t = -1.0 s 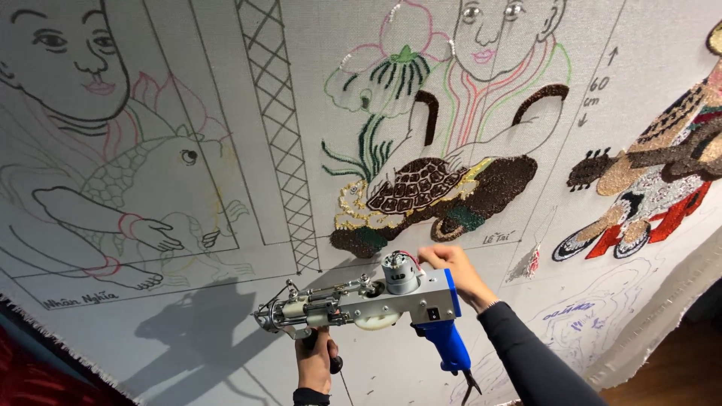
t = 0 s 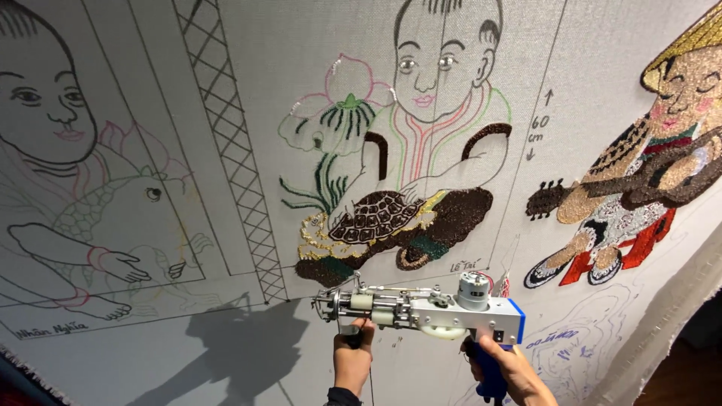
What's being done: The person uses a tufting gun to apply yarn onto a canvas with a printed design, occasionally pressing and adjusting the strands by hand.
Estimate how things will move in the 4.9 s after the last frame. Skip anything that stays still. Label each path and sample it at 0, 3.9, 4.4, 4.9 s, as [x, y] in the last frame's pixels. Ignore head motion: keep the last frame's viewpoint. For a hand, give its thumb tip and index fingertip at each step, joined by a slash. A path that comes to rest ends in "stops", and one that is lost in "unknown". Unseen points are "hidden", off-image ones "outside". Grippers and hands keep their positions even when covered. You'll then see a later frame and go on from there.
silver and blue tufting gun: [434, 315] [461, 287] [476, 286] [470, 294]
left hand: [371, 322]/[374, 327] [406, 288]/[407, 299] [415, 282]/[415, 293] [411, 289]/[410, 297]
right hand: [482, 338]/[471, 350] [500, 309]/[490, 293] unknown

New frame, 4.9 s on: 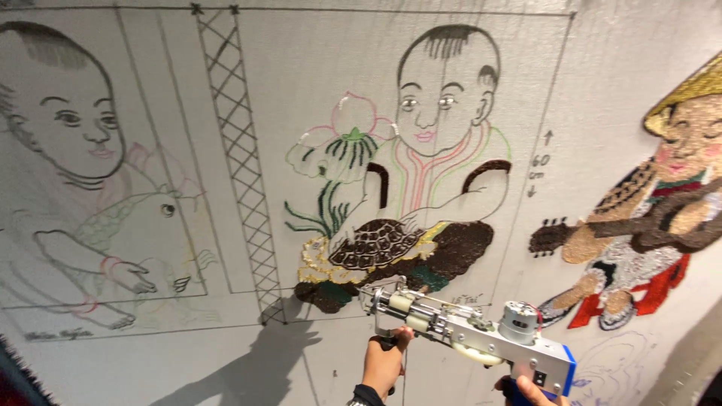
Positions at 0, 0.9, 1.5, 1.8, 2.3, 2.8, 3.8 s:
silver and blue tufting gun: [475, 337] [480, 342] [508, 332] [515, 326] [524, 334] [541, 331] [553, 331]
left hand: [410, 327]/[409, 336] [415, 330]/[417, 338] [438, 320]/[439, 326] [446, 323]/[447, 333] [444, 319]/[449, 327] [456, 314]/[458, 322] [471, 323]/[469, 331]
right hand: [519, 381]/[511, 377] [540, 385]/[520, 368] [564, 378]/[524, 383] [572, 375]/[565, 357] [582, 391]/[567, 362] [591, 387]/[554, 387] [607, 391]/[569, 389]

